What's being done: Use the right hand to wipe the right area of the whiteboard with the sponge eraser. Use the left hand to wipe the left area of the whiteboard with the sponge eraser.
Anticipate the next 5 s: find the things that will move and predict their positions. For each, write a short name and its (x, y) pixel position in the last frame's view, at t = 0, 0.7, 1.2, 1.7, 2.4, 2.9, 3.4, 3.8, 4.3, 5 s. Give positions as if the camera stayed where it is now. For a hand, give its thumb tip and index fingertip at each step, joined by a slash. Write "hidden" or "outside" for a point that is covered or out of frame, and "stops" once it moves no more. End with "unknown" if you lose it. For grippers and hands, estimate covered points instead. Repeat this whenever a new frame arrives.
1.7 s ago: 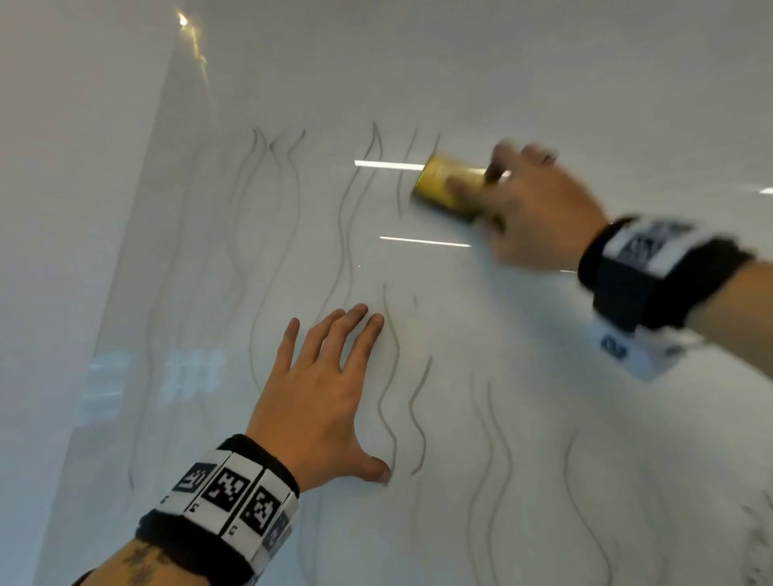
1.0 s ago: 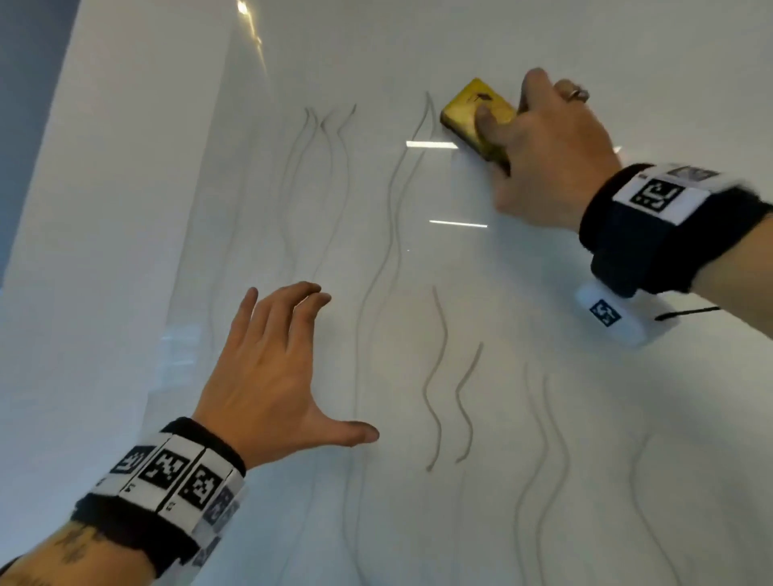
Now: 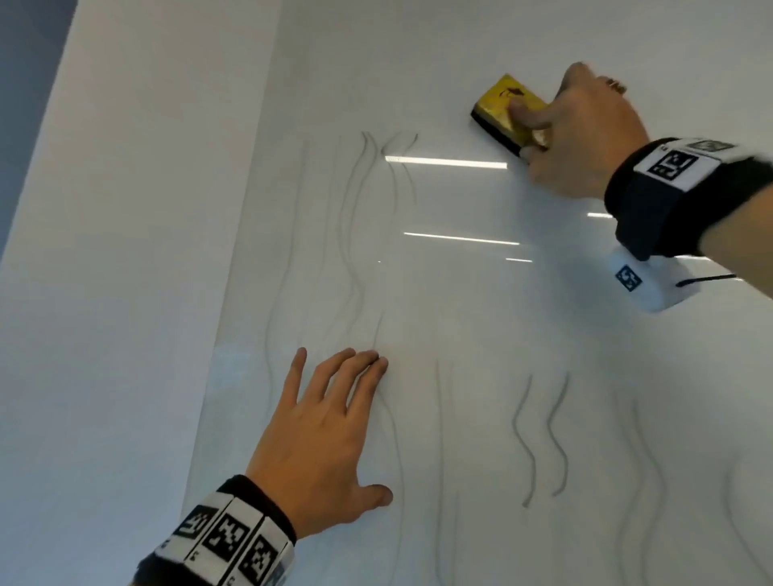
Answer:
yellow sponge eraser: (515, 117) (404, 202) (395, 132) (335, 122) (314, 298) (304, 112) (293, 163) (271, 289) (260, 329) (442, 461)
left hand: (394, 513)/(370, 377) (390, 510)/(371, 375) (391, 508)/(373, 372) (314, 362)/(293, 313) (305, 329)/(313, 256) (296, 142)/(301, 95) (284, 195)/(291, 145) (272, 316)/(266, 269) (266, 358)/(253, 309) (434, 495)/(440, 442)
right hand: (521, 146)/(509, 111) (421, 241)/(397, 197) (407, 167)/(393, 134) (357, 160)/(338, 127) (357, 329)/(342, 287) (562, 305)/(531, 255) (569, 304)/(535, 256) (575, 307)/(538, 258) (577, 307)/(543, 257) (579, 311)/(547, 255)

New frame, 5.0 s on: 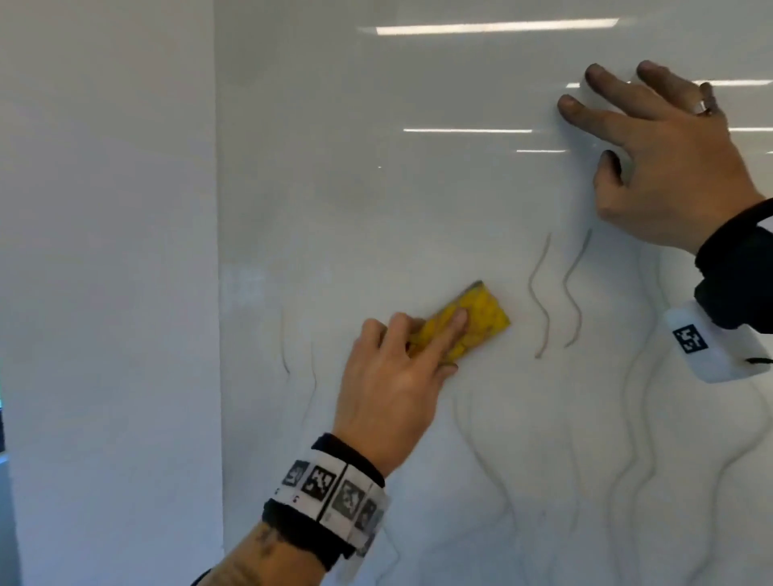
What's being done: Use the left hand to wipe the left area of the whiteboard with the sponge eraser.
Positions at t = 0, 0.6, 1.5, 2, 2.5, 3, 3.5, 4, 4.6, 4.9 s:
yellow sponge eraser: (459, 326) (264, 334) (383, 373) (445, 234) (518, 180) (614, 223) (603, 268) (676, 240) outside outside
left hand: (452, 356)/(456, 309) (281, 351)/(247, 314) (394, 394)/(369, 355) (458, 264)/(432, 214) (512, 222)/(506, 160) (602, 267)/(612, 209) (588, 306)/(615, 250) (663, 282)/(675, 226) outside outside
right hand: (609, 160)/(577, 97) (606, 175)/(575, 112) (623, 161)/(593, 96) outside outside outside outside outside outside outside

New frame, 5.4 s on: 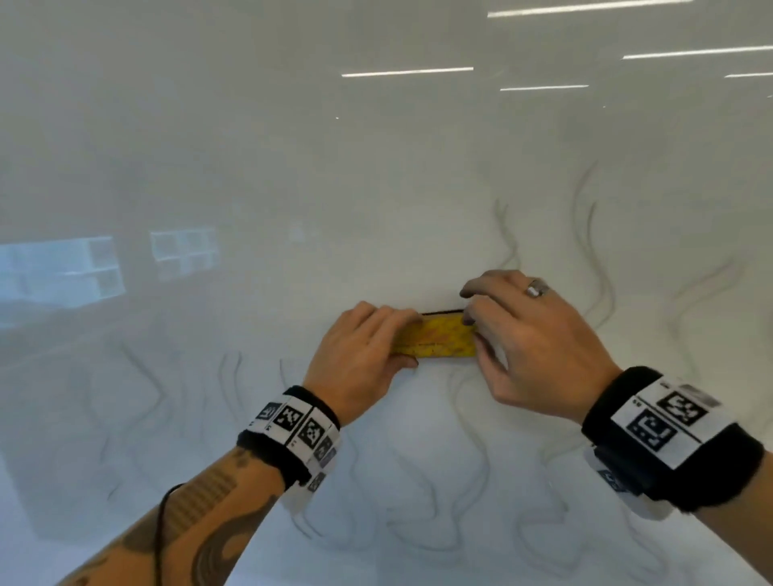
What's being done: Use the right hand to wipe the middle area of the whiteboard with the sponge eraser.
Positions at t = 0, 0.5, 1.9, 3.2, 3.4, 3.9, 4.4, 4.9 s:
yellow sponge eraser: (435, 335) (527, 152) (564, 337) outside (761, 362) outside outside outside
left hand: (416, 352)/(417, 312) (371, 279)/(352, 144) (393, 231)/(398, 93) (581, 224)/(676, 82) (581, 225)/(675, 78) outside outside outside
right hand: (480, 334)/(472, 320) (546, 197)/(534, 145) (608, 364)/(580, 331) outside outside outside outside outside

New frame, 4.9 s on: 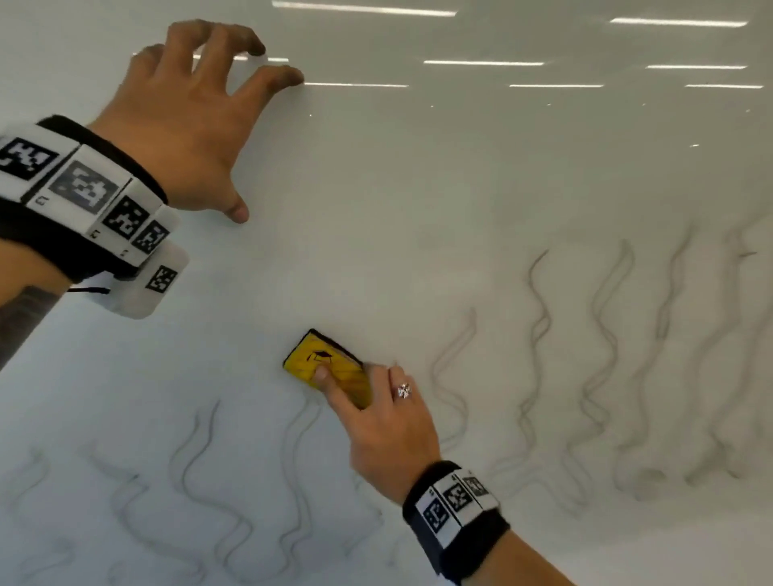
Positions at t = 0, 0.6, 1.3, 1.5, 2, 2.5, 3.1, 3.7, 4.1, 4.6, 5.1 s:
yellow sponge eraser: (331, 370) (394, 337) (584, 272) (712, 251) (716, 213) (771, 207) outside outside (718, 204) (727, 196) outside
left hand: (239, 224)/(284, 74) (235, 231)/(285, 79) (465, 141)/(536, 62) (477, 158)/(543, 74) (471, 165)/(534, 78) (460, 170)/(525, 76) (454, 165)/(521, 79) (613, 191)/(672, 92) (601, 175)/(681, 59) (616, 135)/(690, 39) (686, 210)/(744, 96)
right hand: (370, 401)/(332, 357) (416, 380)/(389, 330) (587, 314)/(592, 262) (682, 276)/(724, 234) (687, 243)/(723, 196) (748, 236)/outside (751, 273)/outside outside (715, 249)/(726, 196) (754, 234)/(735, 189) outside

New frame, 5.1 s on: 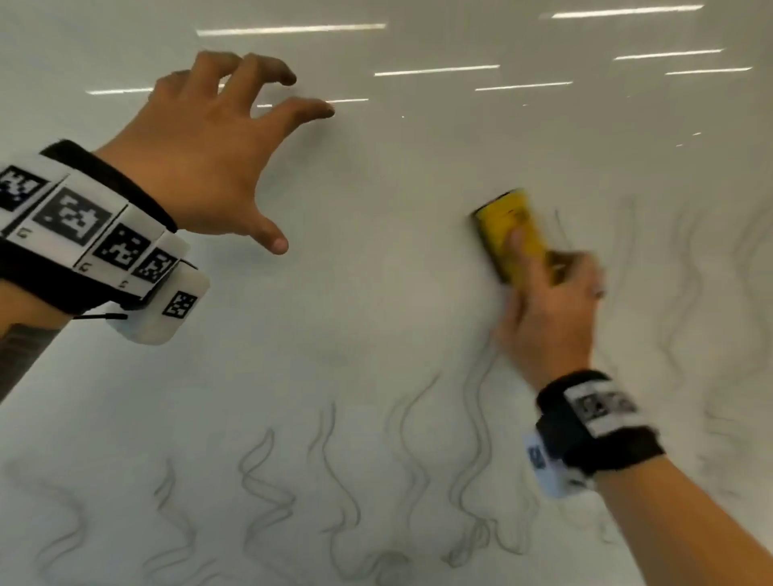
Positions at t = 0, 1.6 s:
yellow sponge eraser: (513, 242) (678, 225)
left hand: (282, 251)/(315, 106) (275, 235)/(318, 114)
right hand: (521, 296)/(525, 233) (650, 263)/(678, 214)

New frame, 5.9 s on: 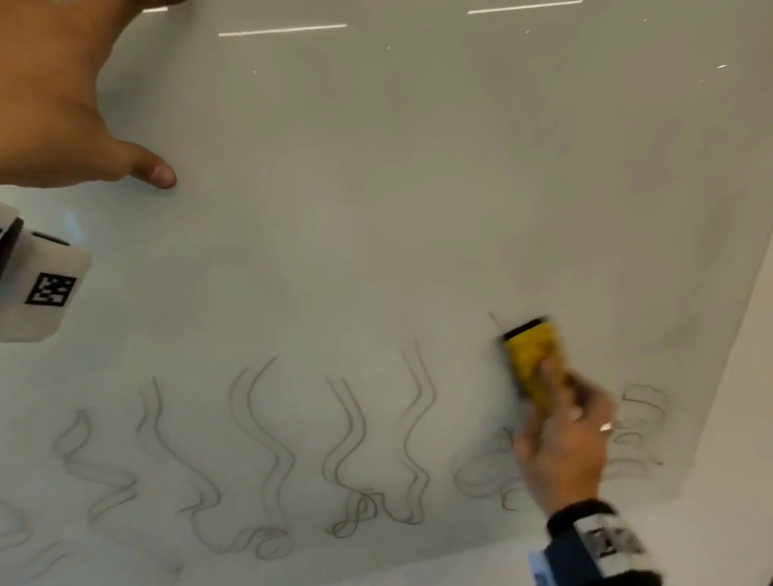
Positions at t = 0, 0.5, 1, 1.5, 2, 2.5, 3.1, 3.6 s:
yellow sponge eraser: hidden hidden (448, 379) (401, 341) (305, 318) (204, 275) (92, 462) outside

